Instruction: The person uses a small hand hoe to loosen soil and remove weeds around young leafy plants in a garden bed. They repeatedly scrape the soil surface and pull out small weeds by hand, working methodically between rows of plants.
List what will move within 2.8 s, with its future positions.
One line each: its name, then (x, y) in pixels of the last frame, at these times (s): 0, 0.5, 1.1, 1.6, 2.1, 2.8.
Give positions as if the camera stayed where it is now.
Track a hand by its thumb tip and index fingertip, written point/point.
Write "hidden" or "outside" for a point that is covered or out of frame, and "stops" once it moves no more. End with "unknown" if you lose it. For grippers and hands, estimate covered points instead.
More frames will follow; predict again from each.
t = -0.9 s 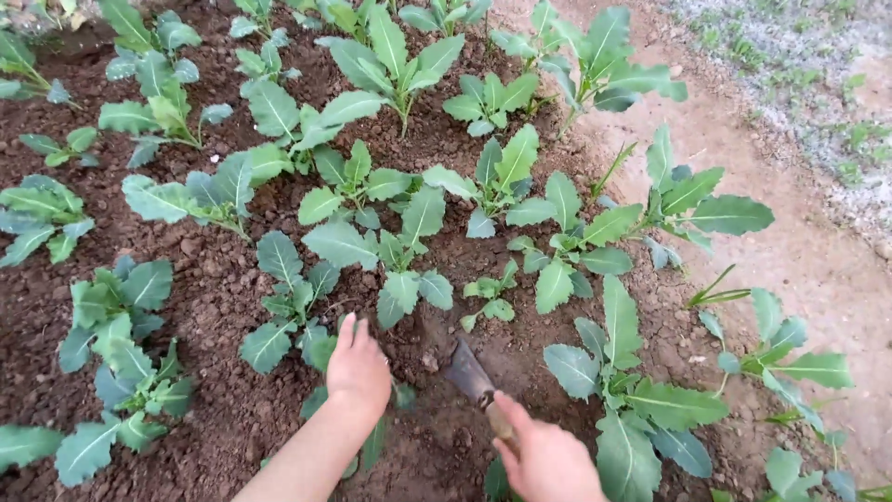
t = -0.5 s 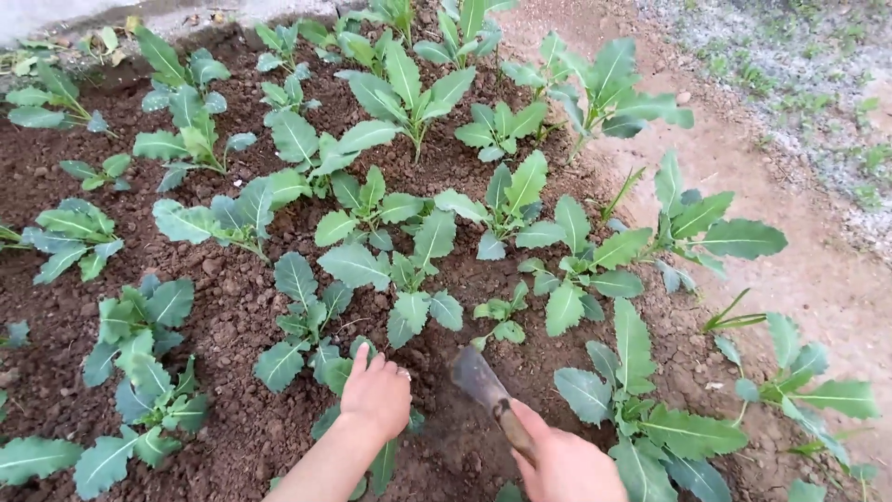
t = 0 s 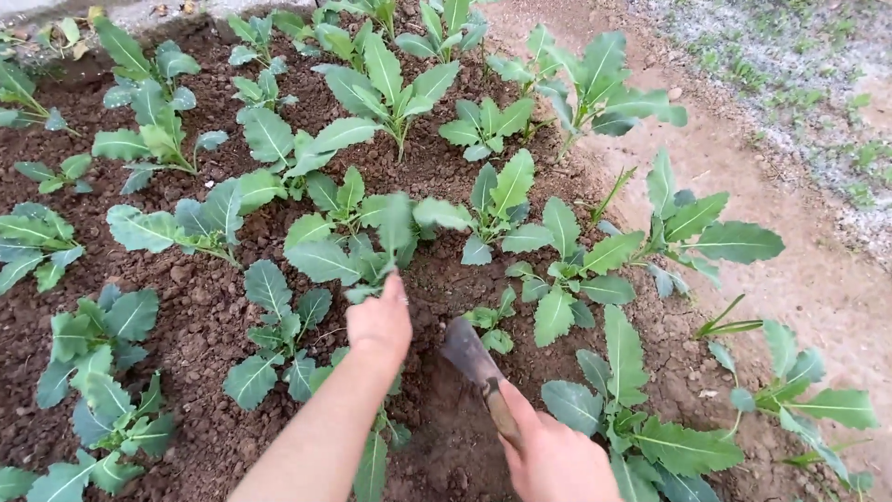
small hand hoe with wooden handle: (486, 381) (464, 334) (469, 317) (497, 394) (462, 424) (469, 394)
left hand: (384, 327)/(398, 277) (368, 337)/(380, 300) (423, 409)/(410, 388) (395, 427)/(381, 407) (396, 427)/(383, 409) (407, 412)/(392, 399)
right hand: (508, 446)/(499, 385) (478, 379)/(475, 341) (479, 345)/(482, 308) (521, 444)/(516, 389) (486, 482)/(482, 430) (486, 438)/(482, 386)

